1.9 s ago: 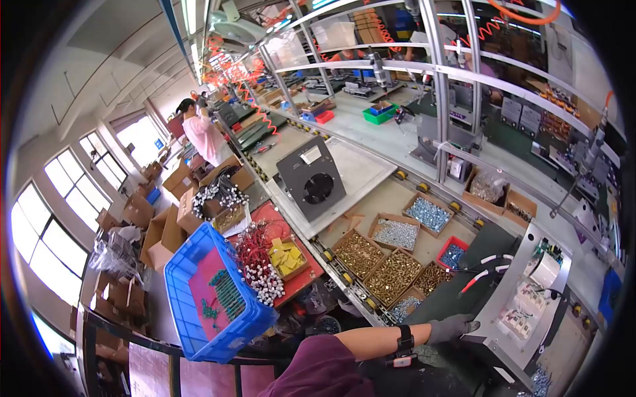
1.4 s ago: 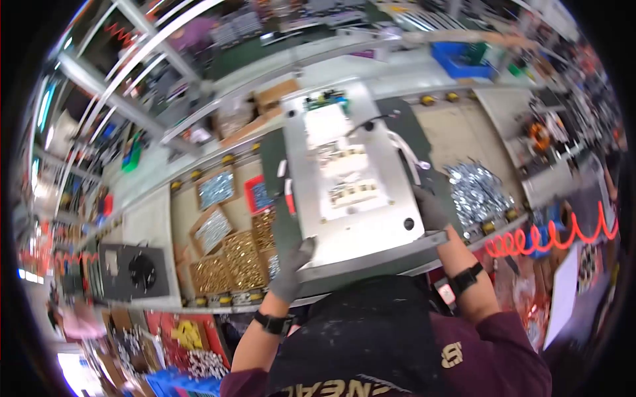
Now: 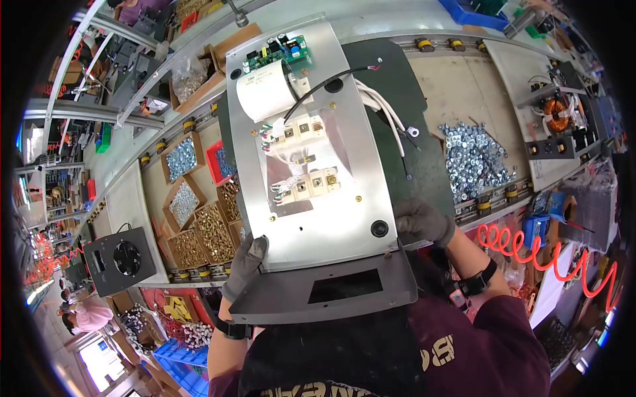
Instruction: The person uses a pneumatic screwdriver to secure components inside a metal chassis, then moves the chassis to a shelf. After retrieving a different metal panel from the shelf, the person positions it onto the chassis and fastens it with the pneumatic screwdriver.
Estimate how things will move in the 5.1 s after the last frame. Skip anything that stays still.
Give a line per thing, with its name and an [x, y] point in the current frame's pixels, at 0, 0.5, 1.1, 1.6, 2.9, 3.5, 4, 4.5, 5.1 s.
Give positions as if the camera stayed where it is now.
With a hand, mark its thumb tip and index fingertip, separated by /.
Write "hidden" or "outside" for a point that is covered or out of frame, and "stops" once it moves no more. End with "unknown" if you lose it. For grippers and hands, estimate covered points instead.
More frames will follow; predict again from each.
metal chassis with grey fan panel: [310, 174] [306, 175] [306, 178] [307, 181] [317, 174] [317, 166] [314, 167] [326, 157] [334, 161]
black cable with red wire end: hidden hidden hidden hidden hidden [391, 222] [392, 221] [382, 233] [391, 165]
left hand: [257, 244]/[261, 235] [248, 238]/[259, 232] [260, 240]/[265, 233] [266, 242]/[269, 234] [271, 243]/[273, 229] [266, 238]/[270, 229] [275, 245]/[272, 228] [273, 237]/[276, 226] [281, 238]/[278, 223]
right hand: [392, 227]/[377, 220] [385, 228]/[374, 224] [384, 229]/[372, 228] [381, 227]/[371, 224] [419, 204]/[409, 184] [406, 210]/[406, 199] [399, 222]/[397, 215] [399, 253]/[393, 246] [389, 136]/[381, 142]

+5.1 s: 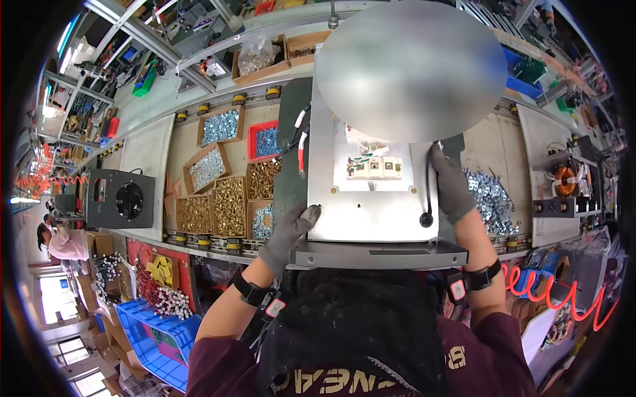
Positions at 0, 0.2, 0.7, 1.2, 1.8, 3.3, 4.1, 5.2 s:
black cable with red wire end: [428, 179] [420, 164] [451, 168] [482, 173] stops
red pneumatic screwdriver: hidden hidden hidden [457, 315] [475, 314] [311, 307] [306, 304] [373, 325]
left hand: [318, 214]/[315, 204] [313, 213]/[315, 209] [229, 208]/[228, 204] [206, 222]/[206, 221] [186, 229]/[187, 223] [308, 215]/[306, 224] [310, 216]/[315, 224] [384, 266]/[383, 273]
right hand: [435, 153]/[424, 158] [434, 169]/[426, 167] [410, 201]/[416, 198] [532, 243]/[527, 240] [461, 326]/[459, 318] [287, 322]/[317, 300] [290, 314]/[303, 302] [365, 347]/[373, 323]

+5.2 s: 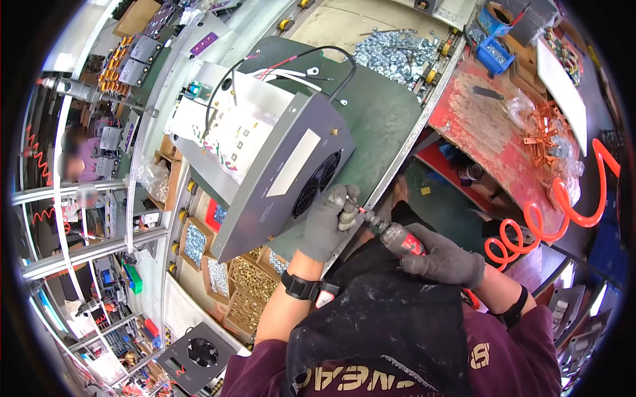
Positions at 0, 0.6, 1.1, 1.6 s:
red pneumatic screwdriver: [399, 239] [404, 194] [396, 197] [405, 180]
left hand: [336, 190]/[349, 195] [304, 207]/[314, 221] [320, 132]/[318, 113] [325, 127]/[324, 112]
right hand: [401, 267]/[398, 238] [407, 218]/[402, 191] [403, 218]/[402, 185] [408, 204]/[410, 166]

